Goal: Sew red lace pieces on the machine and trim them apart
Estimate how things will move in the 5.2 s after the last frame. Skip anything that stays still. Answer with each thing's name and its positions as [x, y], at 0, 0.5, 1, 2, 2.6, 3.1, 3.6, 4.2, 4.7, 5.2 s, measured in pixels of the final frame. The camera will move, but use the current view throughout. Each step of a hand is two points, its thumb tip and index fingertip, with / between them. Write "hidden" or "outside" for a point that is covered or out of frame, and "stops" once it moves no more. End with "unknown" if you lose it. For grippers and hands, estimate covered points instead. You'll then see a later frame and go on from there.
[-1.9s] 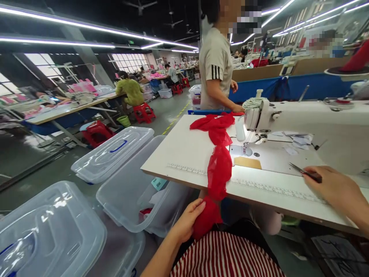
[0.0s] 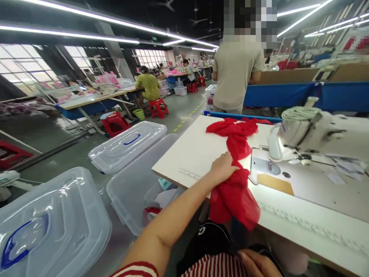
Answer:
chain of red lace pieces: [235, 177] [220, 186] [219, 189] [224, 188] [220, 191] [219, 187] [202, 234] [202, 244] [216, 180] [208, 164]
black and red thread snips: hidden [252, 231] [221, 219] [222, 220] hidden hidden hidden [213, 217] [218, 214] [212, 202]
left hand: [240, 163]/[235, 157] [216, 205]/[217, 201] [210, 228]/[209, 224] [213, 234]/[209, 235] [229, 177]/[228, 181] [216, 213]/[213, 217] [205, 226]/[206, 208] [206, 240]/[207, 241] [212, 161]/[213, 162] [199, 152]/[199, 153]
right hand: [238, 250]/[237, 269] [251, 228]/[235, 230] [221, 216]/[218, 231] [224, 220]/[224, 241] [222, 228]/[216, 246] [254, 260]/[236, 272] [234, 193]/[224, 195] [218, 220]/[213, 230] [233, 208]/[226, 211] [227, 202]/[216, 194]

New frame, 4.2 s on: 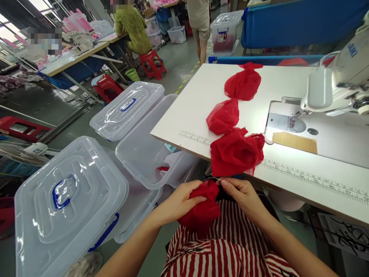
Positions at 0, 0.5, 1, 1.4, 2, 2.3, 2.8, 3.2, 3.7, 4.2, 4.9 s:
chain of red lace pieces: [205, 200] [221, 143] [211, 125] [220, 123] [210, 174] [202, 168] [182, 161] [209, 155] [207, 159] [204, 163] [206, 158]
black and red thread snips: [216, 179] [221, 177] [215, 164] hidden hidden hidden hidden [240, 182] [211, 173] [205, 197] [204, 189]
left hand: [208, 198]/[209, 197] [217, 122]/[218, 123] [199, 111]/[200, 111] [211, 106]/[213, 109] [210, 173]/[214, 175] [203, 169]/[206, 170] [183, 179]/[192, 178] [203, 191]/[205, 196] [199, 204]/[200, 215] [194, 204]/[193, 216] [200, 217]/[196, 228]
right hand: [221, 182]/[215, 189] [238, 171]/[231, 174] [232, 164]/[220, 157] [280, 191]/[266, 188] [207, 246]/[218, 247] [215, 243]/[215, 251] [202, 125]/[199, 135] [229, 179]/[228, 184] [211, 177]/[216, 192] [205, 196]/[201, 204] [207, 190]/[207, 202]

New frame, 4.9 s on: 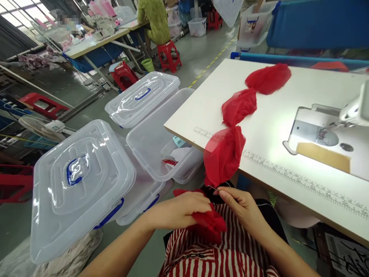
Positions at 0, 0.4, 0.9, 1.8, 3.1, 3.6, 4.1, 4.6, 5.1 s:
chain of red lace pieces: [222, 158] [234, 154] [232, 157] [225, 166] [247, 144] [228, 162] [225, 161] [233, 158] [234, 158]
black and red thread snips: [215, 189] [220, 206] [236, 183] [220, 197] [228, 205] [242, 188] [217, 190] [225, 189] [233, 192]
left hand: [212, 218]/[206, 229] [234, 140]/[229, 124] [213, 195]/[216, 187] [201, 207]/[212, 205] [250, 127]/[251, 127] [214, 194]/[214, 201] [202, 205]/[203, 212] [214, 207]/[215, 210] [220, 211]/[214, 207]
right hand: [219, 192]/[217, 203] [223, 208]/[224, 218] [245, 184]/[229, 194] [223, 198]/[215, 198] [231, 208]/[229, 219] [251, 193]/[232, 202] [220, 191]/[208, 198] [229, 190]/[219, 201] [237, 194]/[223, 201]

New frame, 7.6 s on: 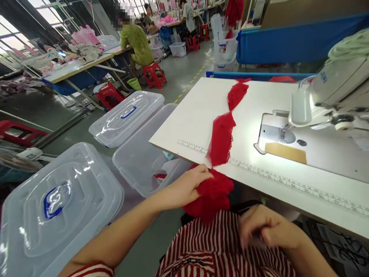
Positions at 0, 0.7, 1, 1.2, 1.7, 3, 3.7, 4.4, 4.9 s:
chain of red lace pieces: [213, 185] [209, 174] [203, 189] [219, 151] [206, 196] [211, 172] [204, 171] [208, 151] [193, 198]
black and red thread snips: [257, 241] [205, 194] [207, 201] [208, 206] [230, 192] hidden [200, 201] [211, 198] [221, 195]
left hand: [205, 187]/[212, 190] [197, 214]/[195, 223] [213, 168]/[215, 170] [227, 132]/[227, 123] [205, 196]/[207, 186] [212, 155]/[212, 156] [191, 219]/[187, 225] [209, 136]/[214, 127] [193, 198]/[194, 186]
right hand: [256, 232]/[232, 243] [208, 197]/[204, 206] [212, 198]/[213, 212] [211, 207]/[221, 219] [236, 196]/[222, 206] [239, 249]/[227, 259] [200, 203]/[198, 212] [208, 213]/[223, 217] [226, 196]/[213, 205]

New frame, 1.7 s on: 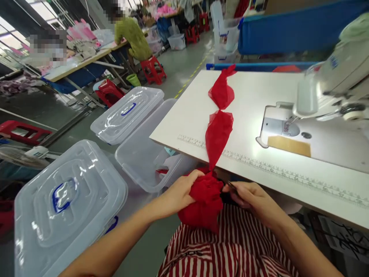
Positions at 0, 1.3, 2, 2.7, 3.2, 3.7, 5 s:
chain of red lace pieces: [208, 191] [212, 167] [205, 166] [209, 147] [194, 193] [208, 162] [191, 208]
black and red thread snips: [232, 187] hidden [201, 196] [212, 193] [222, 190] [202, 189] [214, 194]
left hand: [207, 190]/[208, 181] [213, 150]/[213, 151] [193, 213]/[189, 219] [210, 132]/[215, 122] [194, 193]/[195, 181] [186, 214]/[194, 194] [190, 212]/[193, 205]
right hand: [238, 191]/[223, 200] [240, 241]/[229, 251] [201, 197]/[200, 207] [210, 207]/[224, 211] [227, 191]/[214, 199] [203, 189]/[201, 199] [216, 196]/[210, 202]

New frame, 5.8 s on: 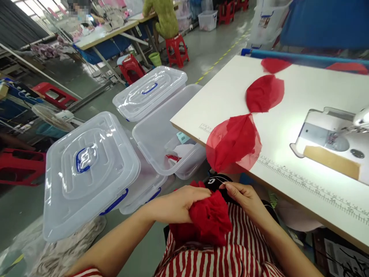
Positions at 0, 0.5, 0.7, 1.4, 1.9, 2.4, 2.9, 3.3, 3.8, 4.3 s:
chain of red lace pieces: [210, 214] [235, 146] [233, 163] [204, 206] [244, 147] [210, 199] [222, 192] [217, 189] [214, 185] [200, 208]
black and red thread snips: [223, 185] [222, 202] [251, 239] [220, 182] [222, 203] [232, 180] [234, 187] [237, 193] [258, 200] [218, 189]
left hand: [209, 216]/[206, 213] [244, 128]/[244, 113] [244, 146]/[242, 139] [203, 211]/[205, 203] [256, 116]/[253, 117] [212, 199]/[205, 201] [227, 188]/[227, 187] unknown
right hand: [224, 184]/[219, 193] [222, 203]/[223, 214] [267, 246]/[238, 247] [223, 185]/[213, 191] [227, 205]/[228, 219] [238, 182]/[225, 187] [234, 179]/[226, 194] [243, 192]/[232, 201] [271, 201]/[243, 205] [222, 191]/[215, 199]

